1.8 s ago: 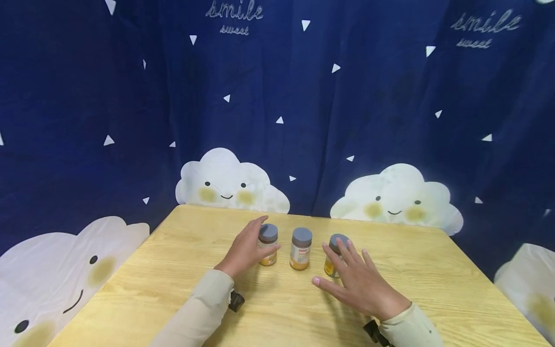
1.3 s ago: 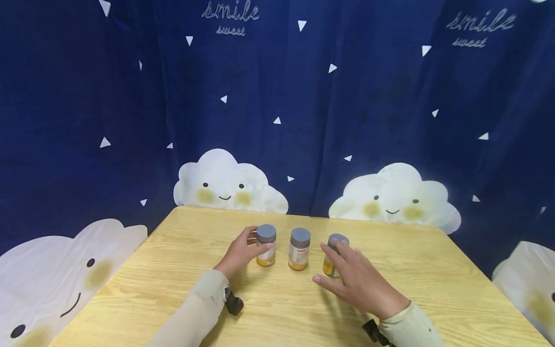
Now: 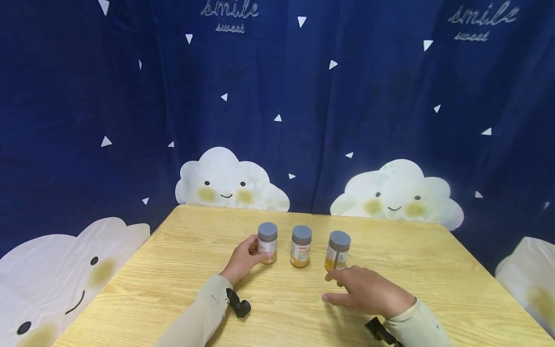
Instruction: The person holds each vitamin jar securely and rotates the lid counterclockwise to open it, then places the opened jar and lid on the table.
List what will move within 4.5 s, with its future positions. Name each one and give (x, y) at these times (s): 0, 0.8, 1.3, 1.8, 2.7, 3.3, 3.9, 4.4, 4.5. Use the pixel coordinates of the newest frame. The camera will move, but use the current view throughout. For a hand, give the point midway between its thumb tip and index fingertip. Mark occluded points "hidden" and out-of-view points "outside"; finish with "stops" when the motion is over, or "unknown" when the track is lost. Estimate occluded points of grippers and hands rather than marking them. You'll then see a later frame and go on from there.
vitamin jar with white and orange label: (268, 247) (273, 253) (287, 274) (307, 291) stops
gray jar lid with orange inside: (268, 230) (276, 238) (296, 259) (321, 281) stops
left hand: (271, 245) (276, 252) (292, 271) (310, 290) (312, 290) (312, 294) stops
right hand: (326, 291) (326, 293) (325, 291) (319, 279) (323, 283) stops

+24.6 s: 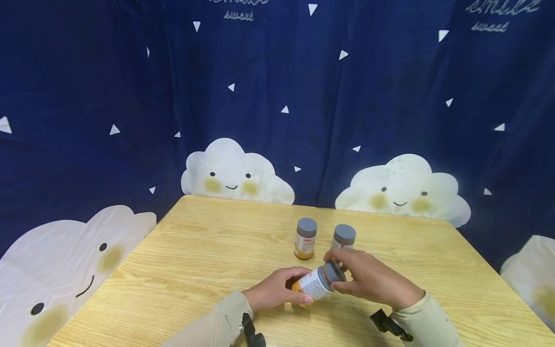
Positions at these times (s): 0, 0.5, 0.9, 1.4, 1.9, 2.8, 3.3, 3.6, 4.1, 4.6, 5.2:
vitamin jar with white and orange label: (313, 284) (313, 284) (313, 284) (313, 284) (313, 284) (302, 269) (277, 246) (274, 238) (267, 235) stops
gray jar lid with orange inside: (333, 275) (333, 274) (332, 275) (333, 275) (337, 271) (345, 268) (348, 282) (345, 290) stops
left hand: (316, 285) (316, 285) (316, 285) (316, 285) (316, 285) (306, 269) (282, 247) (278, 238) (271, 236) (269, 236) (269, 216)
right hand: (329, 275) (326, 272) (328, 270) (328, 272) (333, 273) (343, 270) (348, 285) (348, 291) stops

